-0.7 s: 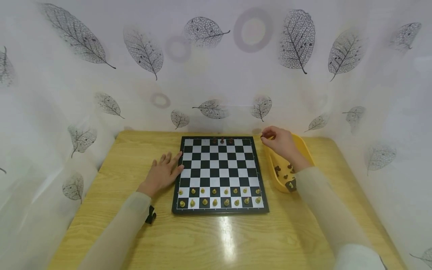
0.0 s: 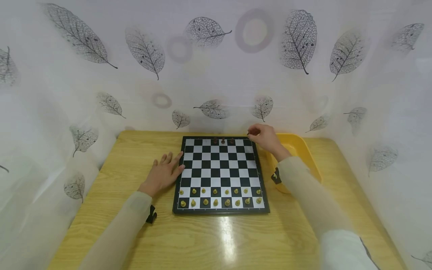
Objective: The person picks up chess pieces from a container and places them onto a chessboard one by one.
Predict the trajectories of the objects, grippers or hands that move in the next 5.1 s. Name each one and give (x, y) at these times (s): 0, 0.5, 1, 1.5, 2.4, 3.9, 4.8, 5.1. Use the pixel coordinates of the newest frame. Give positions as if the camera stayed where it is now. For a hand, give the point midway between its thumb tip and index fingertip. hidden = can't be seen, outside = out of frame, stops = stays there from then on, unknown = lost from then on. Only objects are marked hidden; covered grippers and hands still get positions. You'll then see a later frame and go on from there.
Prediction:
dark brown chess knight: (248, 135) (242, 136) (240, 138) stops
right hand: (248, 134) (242, 135) (239, 138) (239, 140) (238, 140) (253, 131) (286, 145) (289, 153)

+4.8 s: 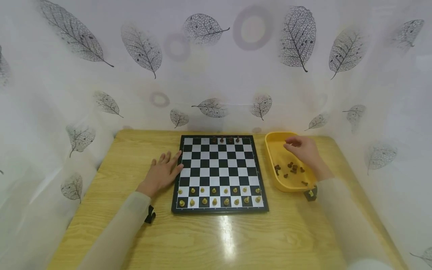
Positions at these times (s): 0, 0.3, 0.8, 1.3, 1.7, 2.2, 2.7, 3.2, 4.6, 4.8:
dark brown chess rook: (290, 165) (290, 165) (290, 165) (290, 165) (289, 166) (288, 165) (283, 155) (274, 144) (247, 136) (246, 139)
right hand: (285, 143) (288, 151) (289, 161) (289, 162) (290, 164) (289, 163) (284, 153) (274, 142) (246, 135) (246, 137)

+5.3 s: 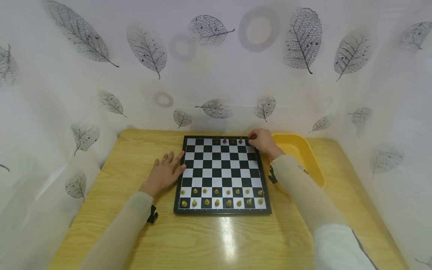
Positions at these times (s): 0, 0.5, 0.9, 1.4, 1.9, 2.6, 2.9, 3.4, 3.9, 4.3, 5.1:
right hand: (249, 140) (248, 140) (249, 140) (248, 140) (249, 136) (274, 133) (285, 143) (287, 160) (281, 168) stops

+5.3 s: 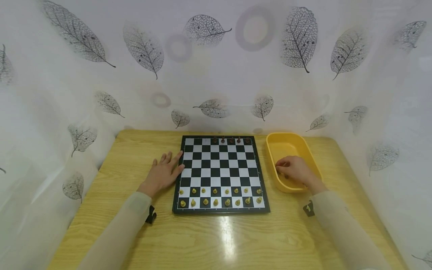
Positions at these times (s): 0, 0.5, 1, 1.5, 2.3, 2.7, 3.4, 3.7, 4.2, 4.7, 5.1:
dark brown chess pawn: (277, 167) (279, 162) (278, 152) (263, 146) (256, 142) (251, 142) (248, 145) stops
right hand: (276, 168) (278, 163) (279, 152) (263, 147) (255, 144) (250, 143) stops

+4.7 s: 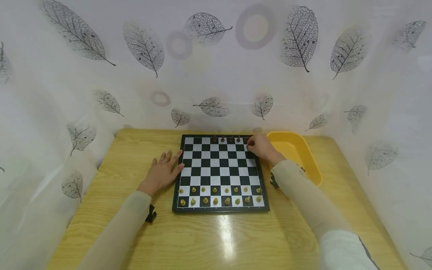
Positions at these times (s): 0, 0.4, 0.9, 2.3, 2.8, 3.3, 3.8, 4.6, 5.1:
right hand: (248, 146) (248, 145) (262, 138) (276, 162) stops

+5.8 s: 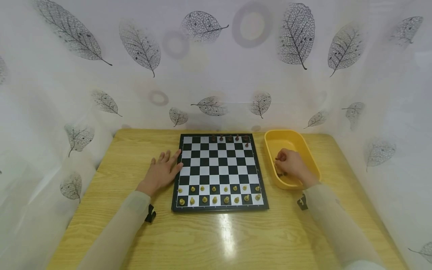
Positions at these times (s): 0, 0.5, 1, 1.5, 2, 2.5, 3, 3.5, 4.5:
dark brown chess pawn: (277, 159) (278, 153) (275, 145) (266, 138) (252, 139) (245, 140) (243, 139) (240, 141) (238, 144)
right hand: (277, 162) (277, 156) (275, 148) (265, 140) (251, 140) (245, 141) (243, 140) (240, 141) (238, 144)

